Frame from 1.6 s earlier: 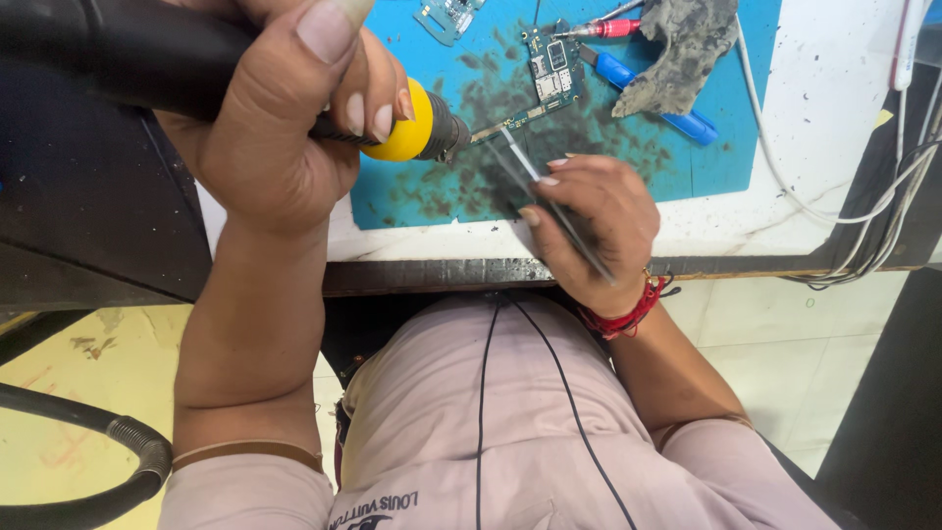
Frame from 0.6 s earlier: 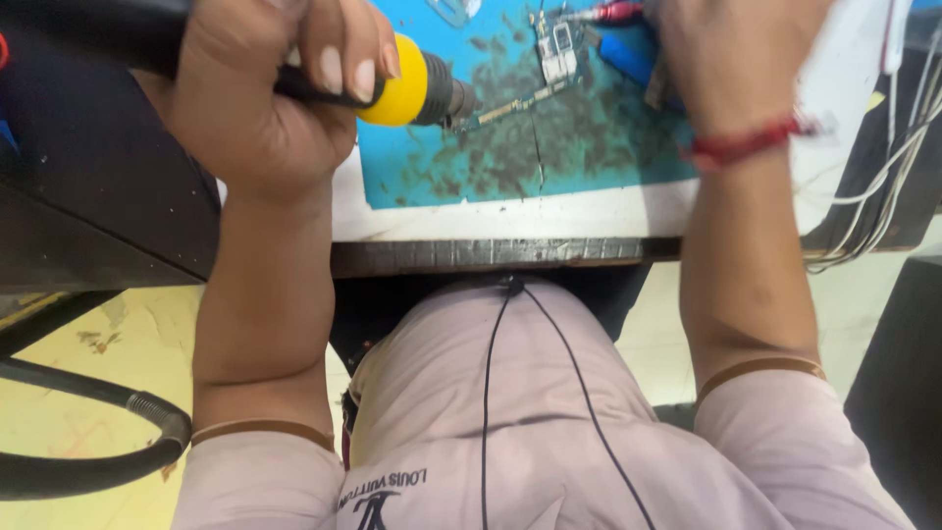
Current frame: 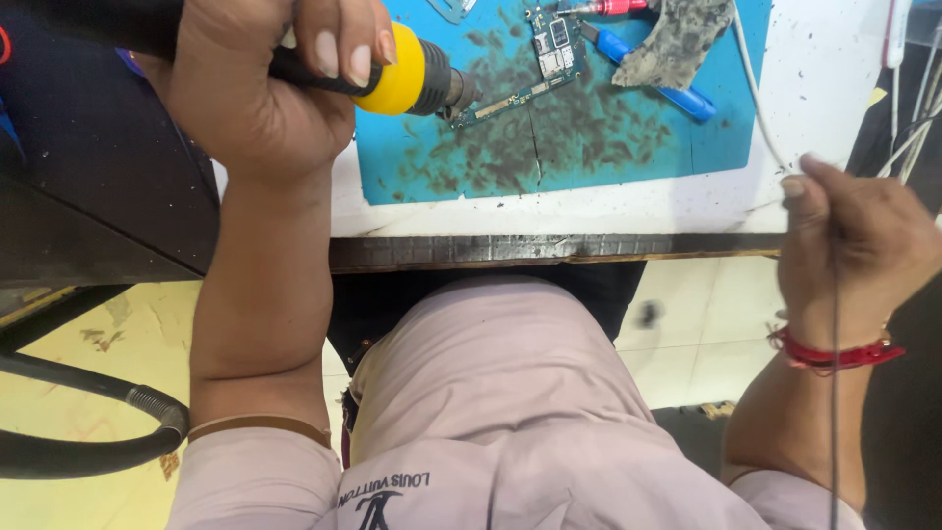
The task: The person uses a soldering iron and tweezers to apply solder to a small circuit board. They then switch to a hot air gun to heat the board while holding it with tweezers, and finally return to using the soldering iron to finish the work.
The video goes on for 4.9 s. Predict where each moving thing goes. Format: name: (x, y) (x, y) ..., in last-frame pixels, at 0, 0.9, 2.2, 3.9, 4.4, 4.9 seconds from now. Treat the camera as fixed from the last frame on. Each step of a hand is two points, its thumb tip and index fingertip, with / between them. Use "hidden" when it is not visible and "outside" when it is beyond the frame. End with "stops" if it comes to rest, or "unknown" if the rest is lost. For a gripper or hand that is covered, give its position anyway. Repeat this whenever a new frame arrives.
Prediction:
black and yellow hot air gun: (386, 81) (391, 97) (393, 99) (398, 107) stops
metal tweezers: hidden hidden hidden (529, 214) (530, 214) (562, 200)
thin black cord with clip microphone: (835, 375) (441, 389) stops
left hand: outside/(299, 32) outside/(308, 66) outside/(338, 38) outside/(340, 56) outside/(336, 56) outside/(343, 56)
right hand: (778, 185)/(792, 175) (662, 234)/(666, 206) outside (507, 195)/(503, 170) (508, 196)/(503, 171) (529, 185)/(543, 158)

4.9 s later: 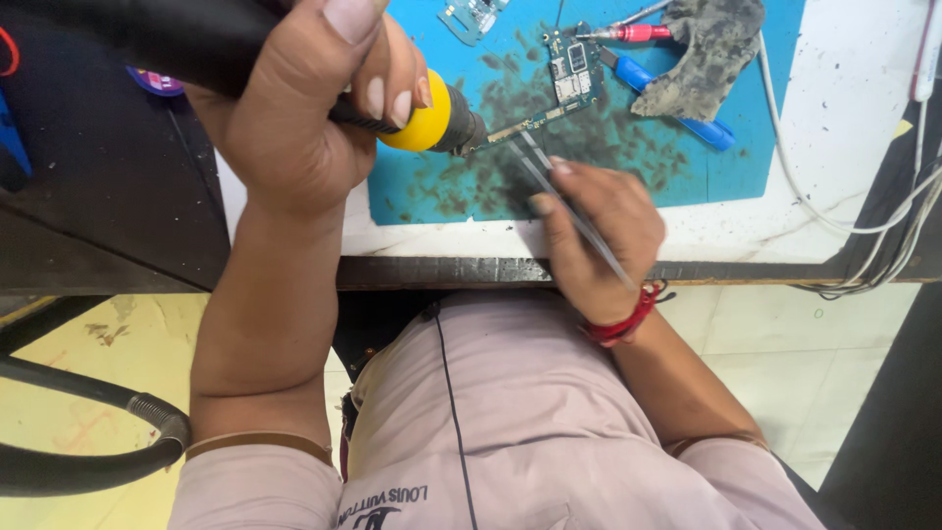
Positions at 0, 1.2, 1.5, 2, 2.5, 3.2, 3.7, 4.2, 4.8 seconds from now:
metal tweezers: (575, 212) (589, 194) (590, 193) (582, 208) (575, 206) (577, 206) (577, 207) (576, 203) (568, 211)
right hand: (541, 195)/(559, 169) (554, 177)/(566, 160) (557, 177)/(568, 160) (551, 185)/(569, 176) (545, 185)/(557, 179) (545, 185)/(560, 179) (545, 182)/(560, 178) (549, 182)/(561, 178) (542, 191)/(555, 186)

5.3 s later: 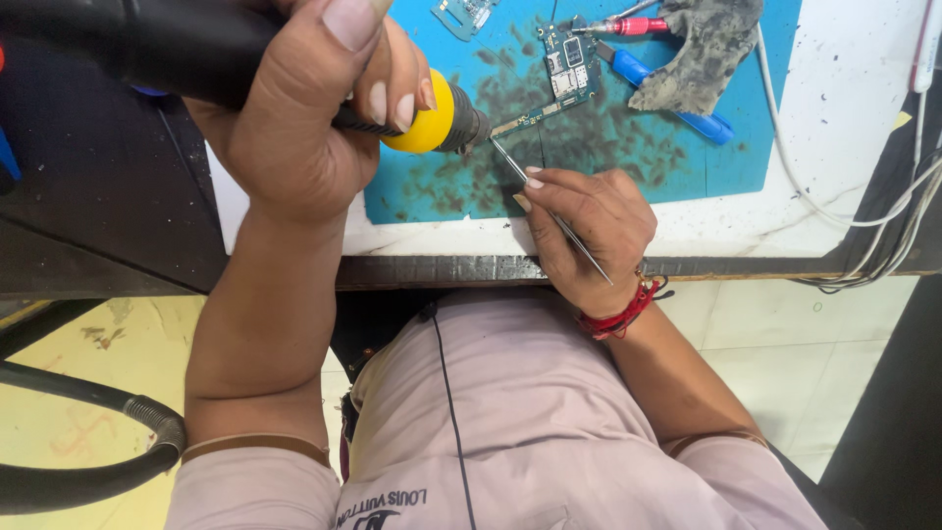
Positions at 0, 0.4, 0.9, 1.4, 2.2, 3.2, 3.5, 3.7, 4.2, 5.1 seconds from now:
black and yellow hot air gun: (419, 125) (424, 127) (434, 125) (446, 122) (448, 121) (437, 124) (427, 130) (422, 131) (417, 125) (423, 118)
metal tweezers: (552, 211) (556, 207) (600, 179) (632, 133) (631, 131) (604, 183) (586, 203) (579, 207) (607, 168) (614, 129)
left hand: (345, 6)/(355, 76) (354, 4)/(368, 71) (366, 2)/(370, 68) (378, 14)/(389, 70) (381, 10)/(376, 89) (361, 21)/(375, 55) (348, 21)/(354, 42) (347, 5)/(351, 64) outside/(357, 76) outside/(361, 63)
right hand: (528, 197)/(533, 186) (530, 192)/(537, 182) (565, 179)/(586, 155) (585, 149)/(599, 128) (579, 151)/(592, 124) (569, 174)/(587, 160) (551, 187)/(571, 183) (544, 192)/(560, 188) (559, 182)/(577, 156) (564, 153)/(576, 129)

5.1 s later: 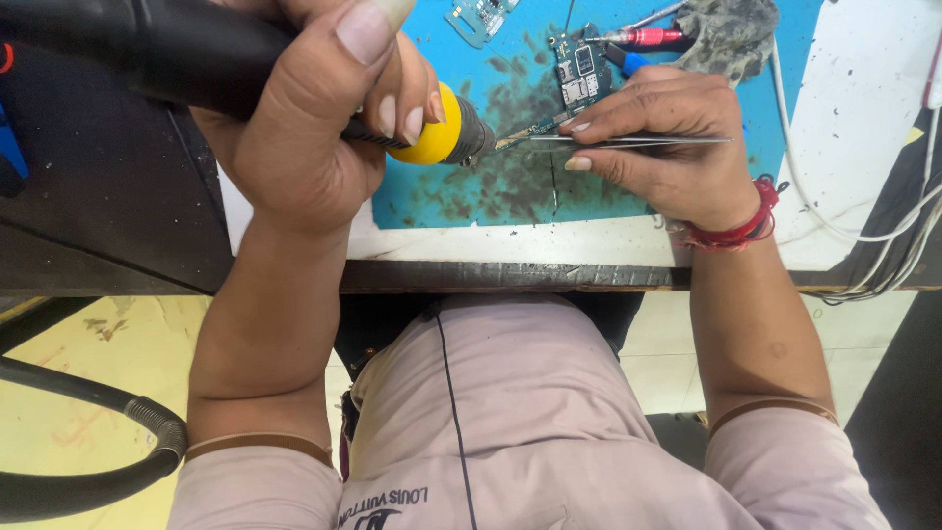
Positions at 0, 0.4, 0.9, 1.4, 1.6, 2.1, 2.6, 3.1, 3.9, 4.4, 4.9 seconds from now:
black and yellow hot air gun: (430, 137) (430, 138) (427, 140) (444, 141) (446, 139) (452, 138) (454, 142) (438, 148) (420, 145) (36, 333) hidden
metal tweezers: (626, 140) (625, 141) (644, 174) (619, 203) (611, 204) (608, 207) (608, 205) (610, 205) (612, 205) (609, 210) (591, 208)
left hand: (356, 11)/(368, 82) (358, 16)/(367, 79) (357, 10)/(368, 78) (377, 39)/(378, 108) (374, 37)/(369, 101) (381, 40)/(374, 98) (390, 42)/(383, 105) (370, 32)/(387, 81) (343, 27)/(357, 101) outside/(54, 348) outside/(23, 222)
right hand: (574, 164)/(587, 140) (576, 164)/(586, 138) (601, 177)/(620, 147) (586, 192)/(613, 177) (578, 195)/(603, 180) (572, 197)/(597, 183) (572, 192)/(598, 181) (575, 193)/(601, 181) (579, 191)/(605, 179) (575, 196)/(603, 184) (560, 199)/(584, 187)

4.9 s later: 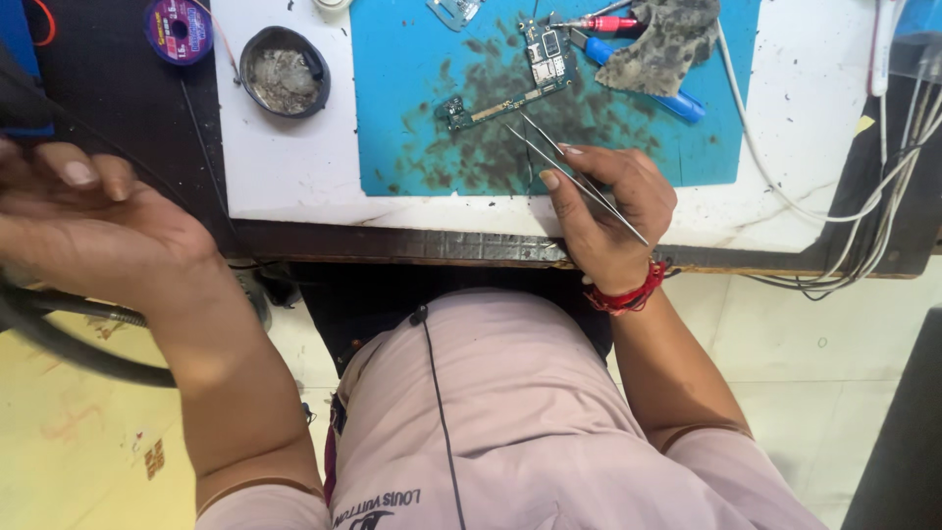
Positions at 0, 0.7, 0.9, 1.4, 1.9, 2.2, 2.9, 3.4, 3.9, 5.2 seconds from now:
metal tweezers: (580, 181) (582, 178) (581, 180) (569, 187) (560, 187) (559, 186) (553, 191) (623, 160) (620, 128) (407, 238)
L-shaped green circuit board: (542, 78) (542, 78) (542, 78) (542, 78) (542, 78) (542, 78) (542, 78) (542, 78) (559, 74) (532, 146)
left hand: outside/(29, 180) (283, 271)/(275, 227) (445, 158)/(421, 110) (470, 152)/(449, 101) (471, 152)/(447, 101) (472, 152)/(449, 104) (474, 152)/(450, 101) (471, 151)/(452, 93) (466, 152)/(458, 102) (429, 222)/(427, 194)
right hand: (551, 173)/(573, 160) (552, 172)/(572, 150) (552, 175)/(574, 154) (543, 178)/(563, 158) (534, 188)/(553, 162) (531, 188)/(550, 163) (527, 193)/(546, 171) (598, 159)/(624, 139) (595, 138)/(588, 108) (496, 201)/(489, 152)

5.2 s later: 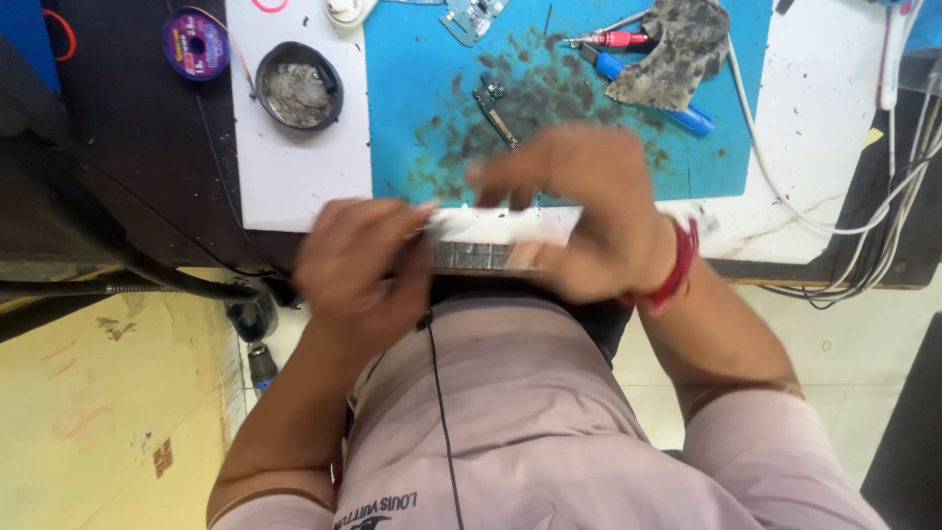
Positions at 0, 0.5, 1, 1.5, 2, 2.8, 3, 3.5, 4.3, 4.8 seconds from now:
metal tweezers: (405, 247) (151, 425) (166, 367) (403, 144) stops
left hand: (427, 232)/(424, 206) (170, 406)/(127, 404) (250, 318)/(183, 319) (456, 132)/(439, 124) stops

